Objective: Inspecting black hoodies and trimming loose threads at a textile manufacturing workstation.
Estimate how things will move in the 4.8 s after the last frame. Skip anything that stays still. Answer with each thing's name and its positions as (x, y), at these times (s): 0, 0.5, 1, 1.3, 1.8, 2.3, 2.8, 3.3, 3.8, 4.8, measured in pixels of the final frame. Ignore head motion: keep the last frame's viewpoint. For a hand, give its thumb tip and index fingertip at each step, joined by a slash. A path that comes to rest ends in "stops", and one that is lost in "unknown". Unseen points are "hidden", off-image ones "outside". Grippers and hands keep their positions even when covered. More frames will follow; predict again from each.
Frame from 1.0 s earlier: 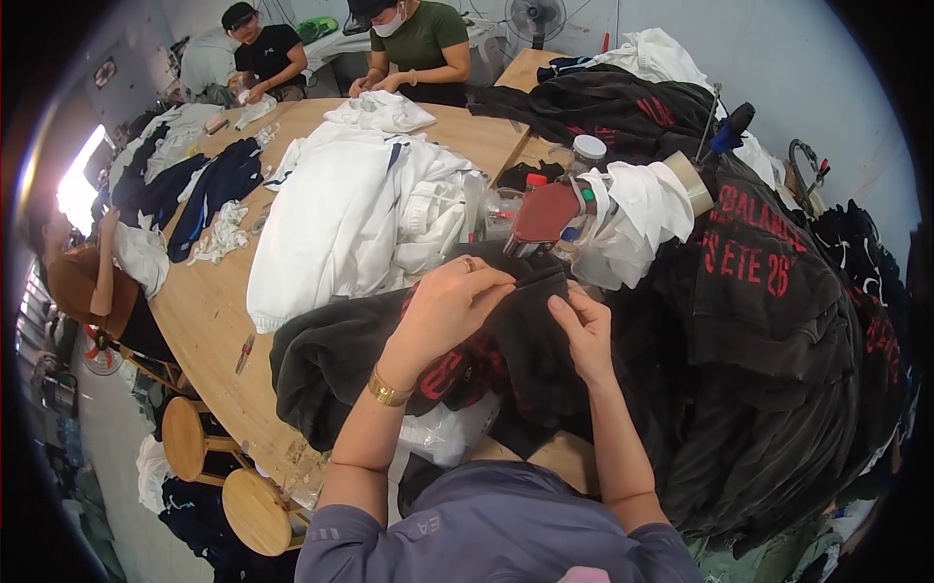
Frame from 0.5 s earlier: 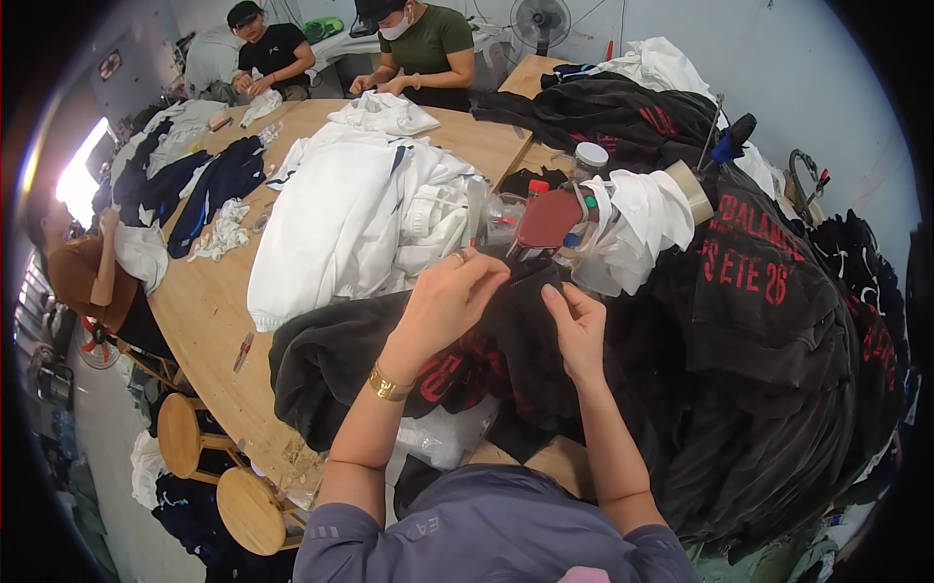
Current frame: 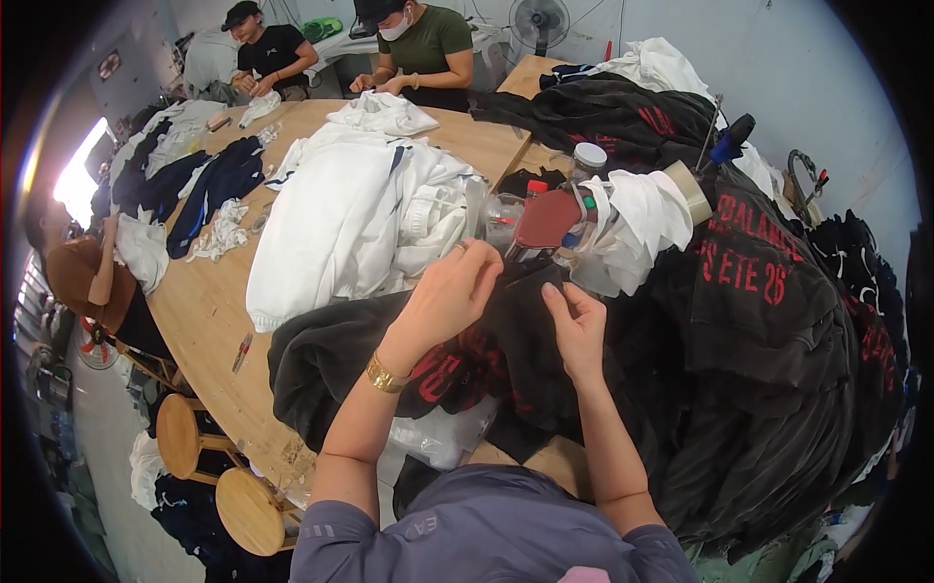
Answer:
left hand: (497, 270)/(491, 267) (505, 280)/(501, 272) (498, 269)/(493, 264) (492, 257)/(486, 251) (493, 277)/(484, 273) (497, 277)/(502, 285) (496, 307)/(493, 295) (500, 289)/(494, 284) (513, 276)/(502, 276) (456, 354)/(455, 337)
right hand: (546, 287)/(541, 296) (543, 289)/(543, 294) (543, 286)/(538, 296) (545, 283)/(534, 290) (546, 278)/(529, 277) (553, 296)/(539, 291) (518, 284)/(524, 285) (530, 275)/(538, 273) (552, 275)/(554, 282) (487, 387)/(483, 363)

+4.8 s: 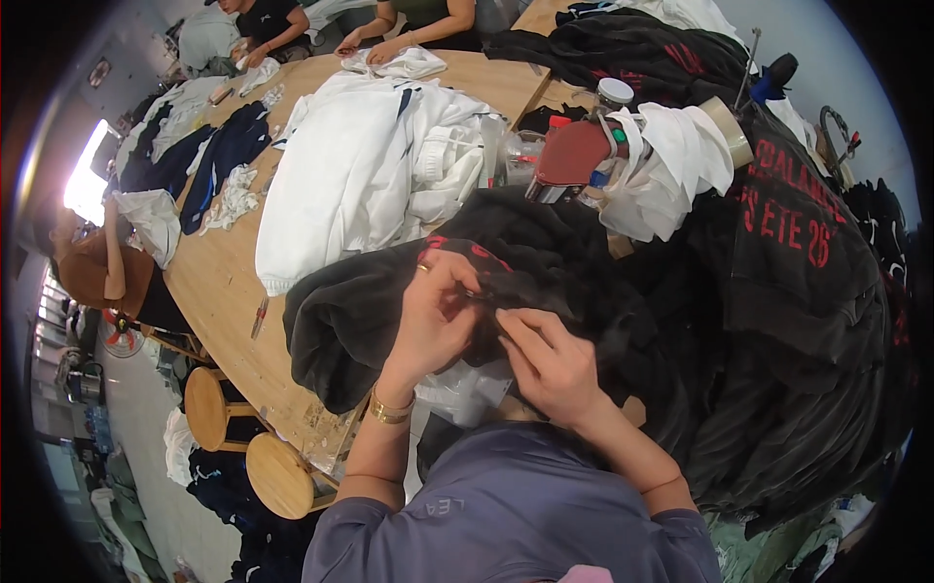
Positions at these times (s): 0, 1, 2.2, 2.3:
black hoodie with red lettering: (479, 299) (500, 324) (445, 317) (443, 315)
left hand: (476, 306)/(473, 289) (520, 287)/(513, 264) (525, 300)/(514, 255) (529, 299)/(519, 254)
right hand: (510, 343)/(503, 318) (541, 365)/(531, 357) (550, 294)/(536, 264) (548, 300)/(533, 266)

